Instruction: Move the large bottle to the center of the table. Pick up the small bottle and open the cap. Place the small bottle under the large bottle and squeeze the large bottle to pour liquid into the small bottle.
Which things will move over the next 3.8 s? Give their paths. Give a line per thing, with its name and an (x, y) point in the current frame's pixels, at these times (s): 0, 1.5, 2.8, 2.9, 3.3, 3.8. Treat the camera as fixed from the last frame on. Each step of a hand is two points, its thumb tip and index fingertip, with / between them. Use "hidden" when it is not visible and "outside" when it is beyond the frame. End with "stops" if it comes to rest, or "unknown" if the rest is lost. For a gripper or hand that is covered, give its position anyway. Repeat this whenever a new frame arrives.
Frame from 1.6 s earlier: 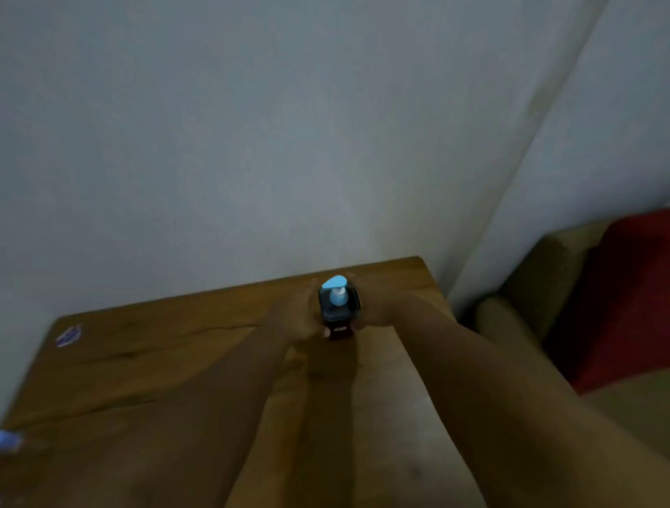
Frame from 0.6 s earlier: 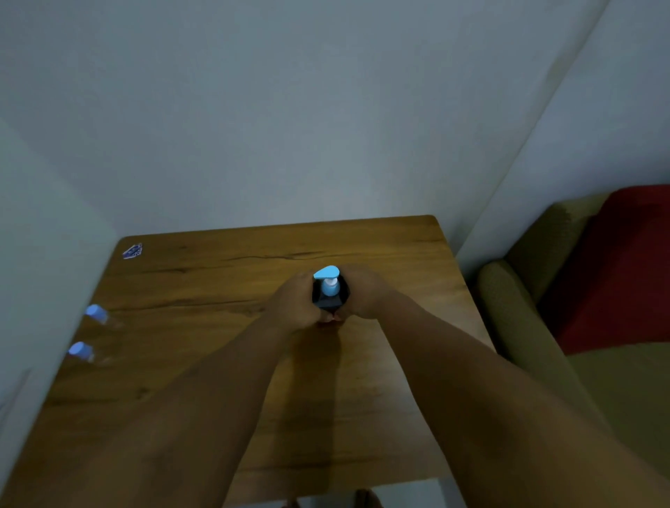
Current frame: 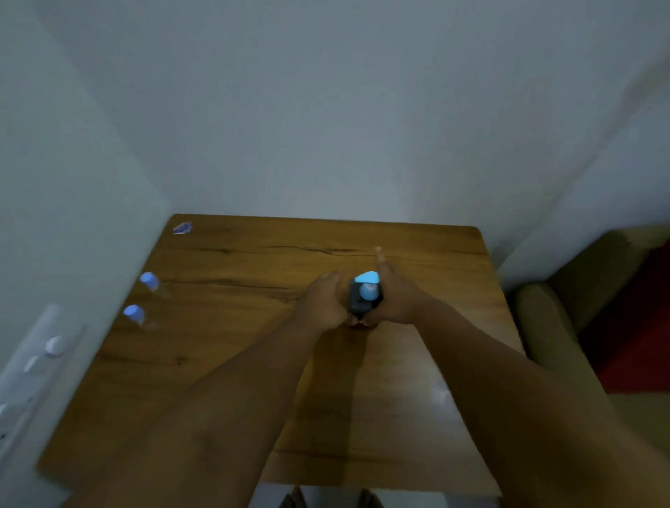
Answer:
small clear bottle: (147, 323) (283, 317) (290, 307) (286, 307) (280, 311) (333, 293)
small blue bottle cap: (134, 313) (290, 304) (317, 290) (319, 306) (317, 338) (321, 338)
left hand: (357, 324)/(341, 270) (291, 324)/(283, 316) (300, 313)/(293, 301) (293, 314)/(286, 298) (289, 320)/(282, 302) (336, 299)/(333, 277)
right hand: (365, 326)/(381, 249) (273, 310)/(294, 308) (317, 296)/(308, 285) (319, 315)/(309, 298) (319, 341)/(315, 330) (370, 269)/(372, 269)

